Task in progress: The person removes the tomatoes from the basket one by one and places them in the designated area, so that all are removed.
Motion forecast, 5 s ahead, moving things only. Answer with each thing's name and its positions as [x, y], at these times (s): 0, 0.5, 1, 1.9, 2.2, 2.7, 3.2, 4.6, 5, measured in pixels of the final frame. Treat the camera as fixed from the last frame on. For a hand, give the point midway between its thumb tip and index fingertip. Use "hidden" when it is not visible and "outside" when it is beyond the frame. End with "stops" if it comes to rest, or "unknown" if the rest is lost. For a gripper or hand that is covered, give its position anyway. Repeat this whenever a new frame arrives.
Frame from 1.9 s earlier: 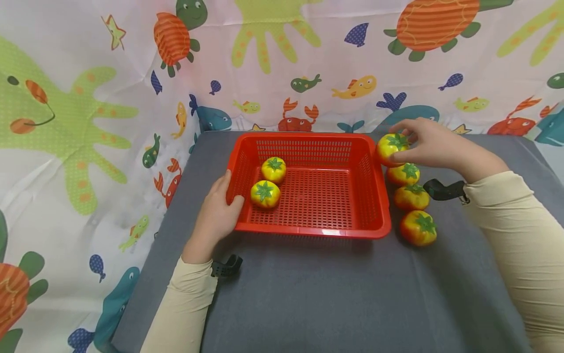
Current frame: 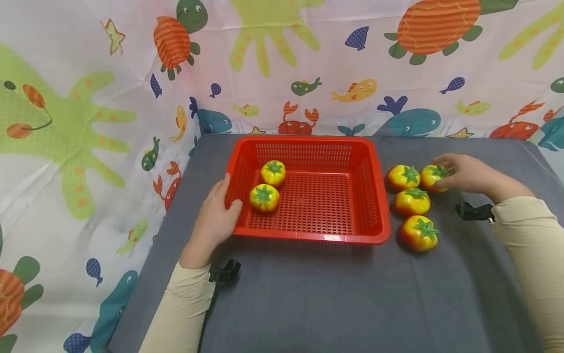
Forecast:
right hand: [432, 175] [431, 172] [417, 159] [363, 144] [346, 144] [316, 146] [290, 154] [274, 172] [277, 169]

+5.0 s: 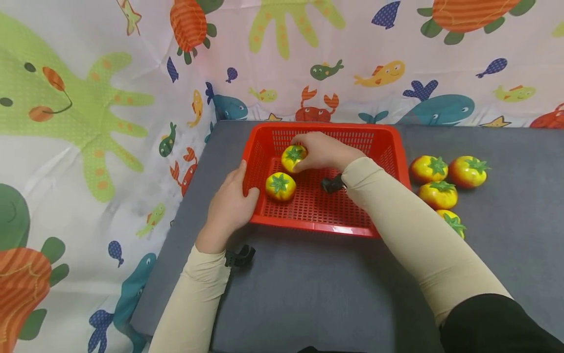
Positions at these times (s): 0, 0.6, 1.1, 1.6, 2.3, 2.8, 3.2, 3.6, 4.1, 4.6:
yellow-red toy tomato: [293, 159] [299, 156] [307, 164] [324, 165] [361, 162] [406, 154] [451, 156] [477, 172] [490, 191] [481, 200]
right hand: [293, 159] [297, 156] [307, 165] [323, 166] [360, 161] [402, 153] [446, 153] [473, 170] [486, 187] [480, 196]

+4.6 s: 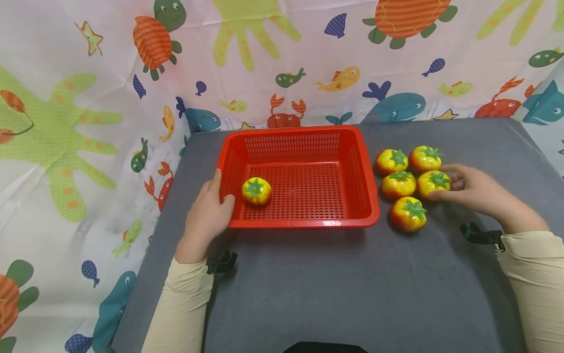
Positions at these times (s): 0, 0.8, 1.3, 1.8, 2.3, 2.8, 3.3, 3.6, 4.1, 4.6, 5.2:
yellow-red toy tomato: [256, 191] [256, 191] [256, 191] [256, 191] [256, 191] [256, 191] [256, 191] [255, 191] [256, 191] [259, 187] [270, 175]
right hand: [434, 182] [439, 164] [396, 153] [358, 152] [317, 153] [281, 166] [261, 181] [259, 184] [257, 189] [261, 186] [274, 177]

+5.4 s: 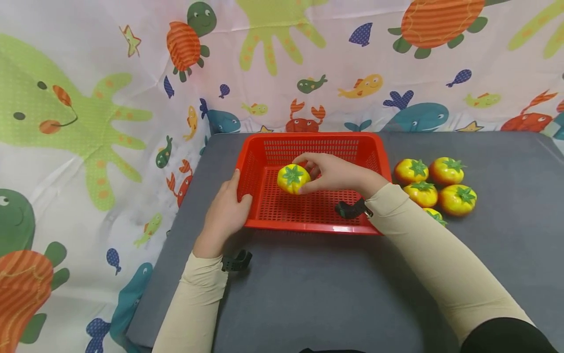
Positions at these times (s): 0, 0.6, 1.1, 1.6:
yellow-red toy tomato: [293, 178] [334, 172] [402, 169] [445, 194]
right hand: [298, 179] [338, 173] [406, 171] [450, 194]

